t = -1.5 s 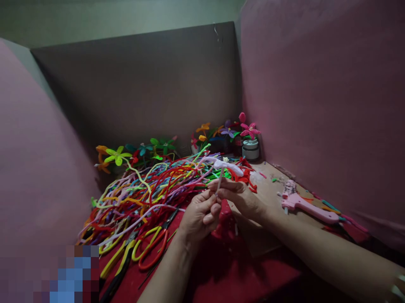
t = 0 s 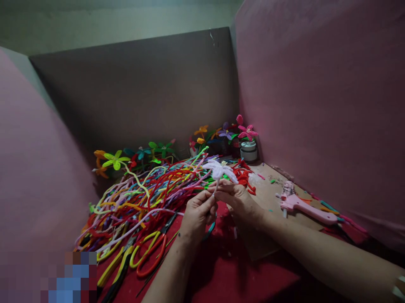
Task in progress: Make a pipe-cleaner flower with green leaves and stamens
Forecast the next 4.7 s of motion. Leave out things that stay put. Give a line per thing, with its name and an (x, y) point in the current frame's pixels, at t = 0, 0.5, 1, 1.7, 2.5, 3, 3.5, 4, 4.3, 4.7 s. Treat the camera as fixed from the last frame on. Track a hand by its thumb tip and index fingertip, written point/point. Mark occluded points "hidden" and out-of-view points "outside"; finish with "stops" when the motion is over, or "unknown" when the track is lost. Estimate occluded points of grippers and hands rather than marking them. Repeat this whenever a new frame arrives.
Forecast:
lavender pipe-cleaner flower: (219, 170) (215, 185) (213, 199) (223, 172) (225, 168) (225, 170) (226, 173) (220, 168) (222, 170) (223, 171)
left hand: (216, 196)/(216, 201) (215, 205)/(217, 214) (221, 209)/(213, 225) (218, 201)/(220, 202) (216, 199)/(219, 203) (224, 199)/(223, 202) (218, 198)/(219, 201) (215, 198)/(218, 193) (217, 197)/(221, 197) (219, 198)/(219, 197)

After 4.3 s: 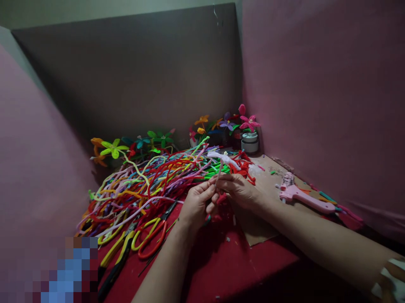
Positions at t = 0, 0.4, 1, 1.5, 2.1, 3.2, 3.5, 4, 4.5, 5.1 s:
lavender pipe-cleaner flower: (223, 159) (223, 160) (225, 159) (240, 165) (235, 176) (256, 219) (260, 227) (261, 231) (263, 230) (254, 224)
left hand: (217, 185)/(221, 186) (218, 187)/(219, 186) (220, 186)/(222, 191) (214, 184)/(216, 189) (221, 187)/(222, 185) (249, 213)/(248, 222) (258, 223)/(255, 223) (257, 224)/(251, 222) (256, 227)/(251, 220) (246, 214)/(233, 197)
right hand: (218, 184)/(212, 183) (218, 181)/(215, 182) (220, 179)/(219, 184) (234, 181)/(237, 190) (233, 193)/(226, 191) (263, 190)/(248, 185) (253, 213)/(246, 211) (261, 223)/(262, 230) (260, 224)/(266, 228) (251, 217)/(250, 217)

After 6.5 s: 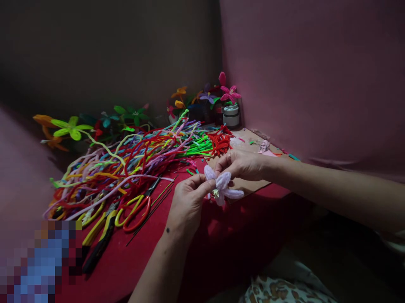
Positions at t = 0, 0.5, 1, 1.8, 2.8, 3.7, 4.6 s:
lavender pipe-cleaner flower: (220, 187) (222, 186) (223, 187) (222, 170) (236, 132) (223, 143) (224, 136)
yellowish tape roll: hidden hidden hidden hidden (229, 170) (222, 176) (232, 168)
left hand: (217, 181)/(220, 179) (217, 180)/(220, 176) (219, 177)/(223, 173) (203, 159)/(205, 159) (223, 170)/(218, 160) (222, 172)/(219, 173) (225, 166)/(224, 163)
right hand: (221, 183)/(220, 181) (221, 183)/(220, 180) (218, 178)/(221, 174) (227, 172)/(224, 178) (233, 145)/(231, 150) (222, 155)/(217, 149) (224, 155)/(218, 146)

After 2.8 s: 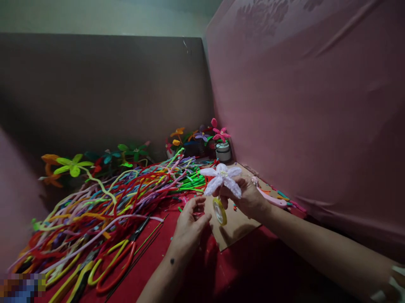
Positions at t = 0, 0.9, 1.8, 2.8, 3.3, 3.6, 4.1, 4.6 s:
lavender pipe-cleaner flower: (222, 178) (215, 183) (217, 175) (220, 172) (224, 174) stops
yellowish tape roll: (220, 211) (215, 216) (225, 206) (217, 199) stops
left hand: (213, 213)/(209, 200) (213, 212)/(211, 213) (217, 206)/(216, 202) (201, 206)/(203, 206) (195, 202)/(197, 200) (181, 197)/(187, 193) (181, 190)/(182, 190) (183, 191)/(184, 190)
right hand: (220, 190)/(218, 194) (213, 195)/(209, 188) (215, 194)/(210, 184) (214, 190)/(208, 178) (213, 199)/(204, 191) (206, 180)/(200, 184) (198, 183)/(198, 183) (199, 184)/(198, 184)

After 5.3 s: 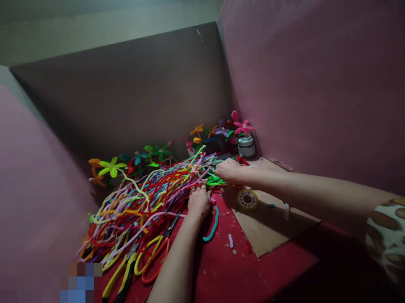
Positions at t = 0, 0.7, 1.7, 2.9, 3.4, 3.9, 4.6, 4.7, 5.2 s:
pair of bright green pipe cleaners: (214, 171) (219, 120) (169, 185) (207, 190) (213, 185) (215, 186) (204, 191) (206, 191) (207, 199)
left hand: (210, 191)/(205, 185) (210, 190)/(207, 189) (183, 189)/(185, 182) (208, 193)/(212, 189) (209, 197)/(211, 192) (216, 199)/(220, 193) (205, 190)/(204, 199) (207, 190)/(206, 200) (182, 184)/(186, 184)
right hand: (221, 175)/(221, 177) (253, 110)/(253, 110) (226, 195)/(220, 201) (211, 187)/(211, 187) (210, 181)/(215, 185) (213, 179)/(219, 183) (211, 192)/(209, 193) (212, 193)/(209, 192) (215, 200)/(209, 199)

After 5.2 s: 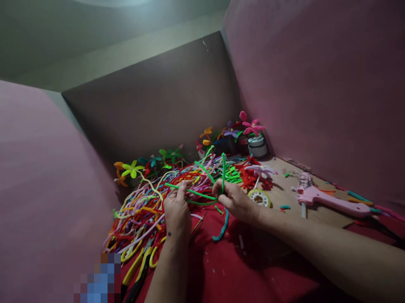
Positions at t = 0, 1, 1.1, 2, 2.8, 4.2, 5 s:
pair of bright green pipe cleaners: (215, 197) (215, 203) (215, 202) (210, 206) (206, 205) (209, 209) (214, 188)
right hand: (223, 198)/(217, 197) (219, 199)/(213, 197) (218, 199)/(212, 197) (210, 201)/(208, 201) (208, 204)/(206, 203) (206, 212)/(210, 208) (215, 189)/(219, 187)

